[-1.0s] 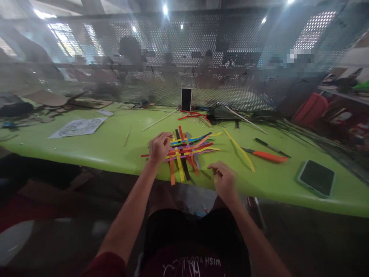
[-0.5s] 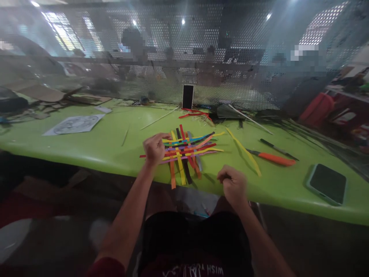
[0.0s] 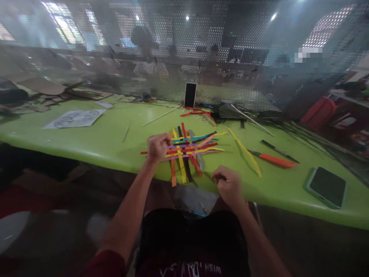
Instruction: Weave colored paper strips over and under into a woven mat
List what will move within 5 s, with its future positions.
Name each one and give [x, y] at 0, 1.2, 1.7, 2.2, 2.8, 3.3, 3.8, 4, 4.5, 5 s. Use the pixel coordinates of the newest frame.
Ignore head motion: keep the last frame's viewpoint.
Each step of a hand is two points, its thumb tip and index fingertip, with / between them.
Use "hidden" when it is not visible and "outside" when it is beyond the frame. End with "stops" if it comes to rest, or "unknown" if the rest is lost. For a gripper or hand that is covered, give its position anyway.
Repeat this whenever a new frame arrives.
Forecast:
left hand: [166, 138]/[171, 146] [169, 156]/[175, 155] [168, 156]/[173, 155] [169, 155]/[173, 155] [170, 146]/[175, 140] [167, 148]/[173, 140] stops
right hand: [220, 179]/[213, 181] [180, 184]/[172, 181] [174, 179]/[176, 179] [177, 177]/[177, 175] [181, 155]/[175, 152] [183, 147]/[173, 149] [185, 142]/[171, 149] [186, 143]/[172, 147] [190, 143]/[173, 148] [190, 144]/[176, 149]

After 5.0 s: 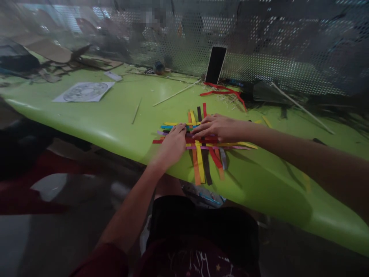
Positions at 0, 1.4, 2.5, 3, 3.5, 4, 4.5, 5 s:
long yellow paper strip: [268, 122] [268, 122] [268, 122] [268, 122] [268, 122] [268, 122] [268, 122] [287, 153]
left hand: [184, 135]/[189, 130] [195, 133]/[194, 128] [196, 133]/[195, 126] [197, 133]/[198, 124] [194, 130]/[195, 126] [195, 129]/[200, 126] [225, 139]/[227, 137] [223, 138]/[226, 138]
right hand: [211, 135]/[193, 139] [215, 124]/[211, 122] [207, 130]/[204, 123] [206, 129]/[203, 125] [206, 129]/[203, 125] [265, 103]/[252, 100] [278, 149]/[270, 140] [276, 140]/[270, 134]

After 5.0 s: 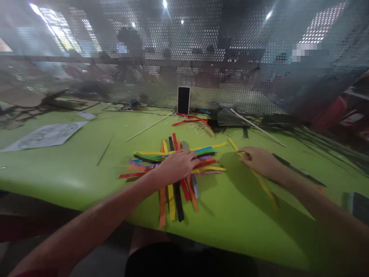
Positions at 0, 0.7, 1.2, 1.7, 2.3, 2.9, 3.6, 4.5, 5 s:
red paper strip: [198, 119] [198, 119] [198, 119] [198, 119] [200, 115] [192, 125] [204, 142] [194, 145] [192, 134]
long yellow paper strip: [254, 169] [249, 155] [254, 163] stops
left hand: [193, 164]/[198, 163] [194, 160]/[199, 162] [168, 128]/[177, 125] [159, 134]/[165, 137] [150, 123]/[157, 125] [178, 132]/[178, 119] [173, 139]/[163, 142] [162, 129]/[158, 134] [161, 126]/[157, 130]
right hand: [242, 157]/[237, 152] [243, 151]/[239, 143] [248, 144]/[246, 143] [210, 127]/[213, 126] [212, 122]/[215, 122] [231, 132]/[233, 135] [240, 149]/[242, 152] [236, 164]/[227, 161] [220, 163]/[213, 160]

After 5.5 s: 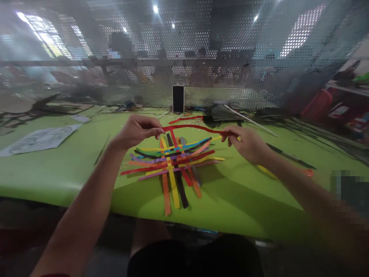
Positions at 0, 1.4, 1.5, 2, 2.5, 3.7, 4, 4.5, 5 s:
red paper strip: [194, 126] [192, 135] [191, 135] [200, 135] [209, 144] [228, 143] [215, 149] [198, 157] [196, 169]
left hand: [166, 133]/[162, 134] [166, 129]/[149, 133] [166, 128]/[148, 133] [172, 124]/[155, 135] [185, 145]/[169, 152] [198, 143]/[177, 153] [197, 146]/[172, 162] [188, 134]/[159, 161] [168, 158]/[153, 184]
right hand: [227, 136]/[219, 138] [217, 139]/[230, 148] [217, 141]/[230, 150] [229, 140]/[235, 147] [229, 149]/[220, 148] [229, 141]/[254, 150] [225, 147]/[247, 155] [213, 164]/[231, 172] [218, 166]/[238, 171]

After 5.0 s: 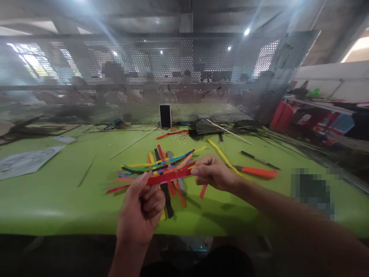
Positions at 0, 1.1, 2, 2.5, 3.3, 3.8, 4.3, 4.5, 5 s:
red paper strip: [170, 176] [179, 208] [168, 228] [193, 224] [171, 236] outside outside [171, 258] [163, 223]
left hand: [149, 170]/[137, 196] [102, 191]/[135, 209] [163, 218]/[164, 215] [189, 211]/[176, 228] [176, 253]/outside outside outside [141, 271]/outside [135, 221]/[122, 272]
right hand: [191, 173]/[210, 176] [174, 238]/[204, 225] [176, 260]/[212, 270] [213, 227]/[237, 267] [160, 215]/[173, 219] [157, 274]/[186, 242] [156, 266]/[183, 244] [165, 251]/[178, 255] [176, 226]/[179, 236]

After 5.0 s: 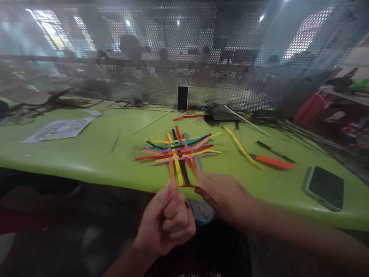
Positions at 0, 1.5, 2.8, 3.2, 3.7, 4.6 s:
red paper strip: [189, 186] [191, 189] [176, 187] [180, 192] [196, 204] [197, 189]
left hand: [177, 177]/[164, 210] [198, 213]/[211, 168] [132, 202]/[179, 143] [170, 238]/[184, 153] [195, 215]/[216, 181] [207, 197]/[206, 205]
right hand: [197, 192]/[198, 200] [201, 200]/[212, 217] [197, 202]/[207, 218] [198, 205]/[210, 220] [201, 209]/[206, 219] [205, 201]/[216, 211]

